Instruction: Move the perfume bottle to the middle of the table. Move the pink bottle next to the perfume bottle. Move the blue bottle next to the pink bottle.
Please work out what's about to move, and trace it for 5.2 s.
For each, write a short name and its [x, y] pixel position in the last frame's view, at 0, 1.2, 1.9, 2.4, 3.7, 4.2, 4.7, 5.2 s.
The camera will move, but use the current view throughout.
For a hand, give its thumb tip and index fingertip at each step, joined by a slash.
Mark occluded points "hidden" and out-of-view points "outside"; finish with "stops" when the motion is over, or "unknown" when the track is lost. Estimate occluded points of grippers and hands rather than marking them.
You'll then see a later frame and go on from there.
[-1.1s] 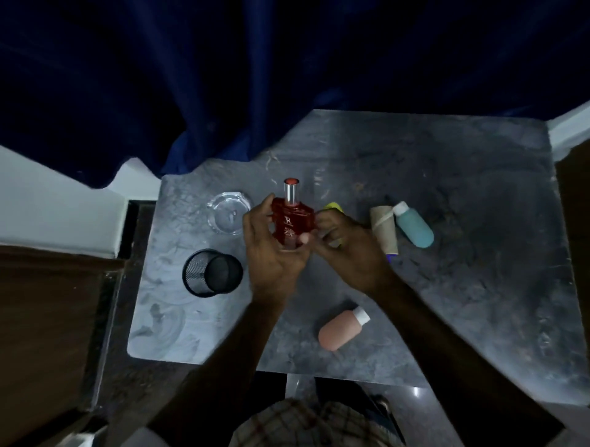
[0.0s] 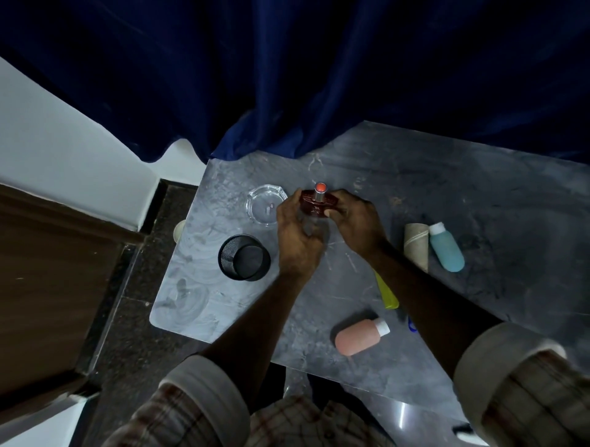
pink bottle with white cap: [360, 336] [360, 338] [320, 252] [307, 237] stops
blue bottle with white cap: [446, 248] [446, 248] [446, 248] [446, 248] [446, 248] [451, 248] [391, 279] [298, 259]
left hand: [317, 224]/[297, 195] [338, 363]/[342, 376] [323, 290]/[310, 255] [310, 270]/[300, 238] [447, 306]/[451, 284] [429, 326]/[434, 307] [355, 309]/[350, 263] [310, 288]/[291, 250]
right hand: [327, 211]/[326, 196] [369, 348]/[365, 314] [328, 261]/[325, 246] [315, 244]/[312, 232] [471, 249]/[480, 239] [450, 259]/[461, 262] [392, 279]/[401, 268] [301, 264]/[299, 247]

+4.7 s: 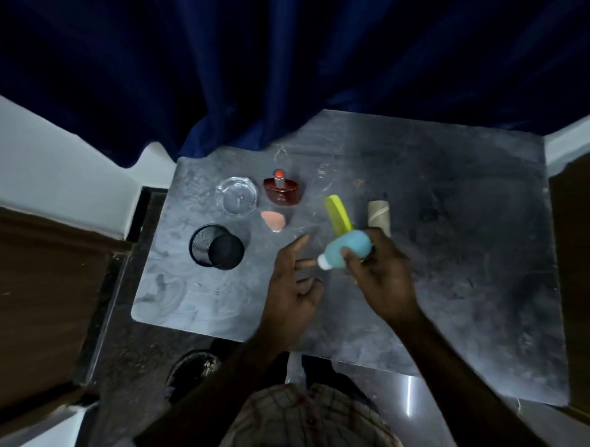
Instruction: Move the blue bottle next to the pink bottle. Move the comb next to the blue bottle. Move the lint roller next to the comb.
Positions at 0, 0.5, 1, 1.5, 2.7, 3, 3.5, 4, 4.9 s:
blue bottle with white cap: [346, 250] [265, 243] [267, 252] stops
yellow comb: [345, 232] [345, 232] [345, 232] [345, 232] [327, 239] [319, 229] [313, 236] stops
left hand: [315, 280]/[308, 239] [275, 267]/[256, 234] [279, 273]/[260, 243] [263, 285]/[250, 253] [317, 301]/[313, 281] [314, 275]/[315, 275] [306, 272]/[314, 277] [300, 275]/[311, 286] [382, 296]/[371, 276]
right hand: [345, 249]/[354, 238] [268, 247]/[265, 231] [270, 257]/[264, 241] [302, 263]/[297, 229] [308, 218]/[340, 209] [309, 199]/[333, 208] [321, 219]/[328, 217] [318, 217]/[334, 206] [376, 260]/[390, 267]

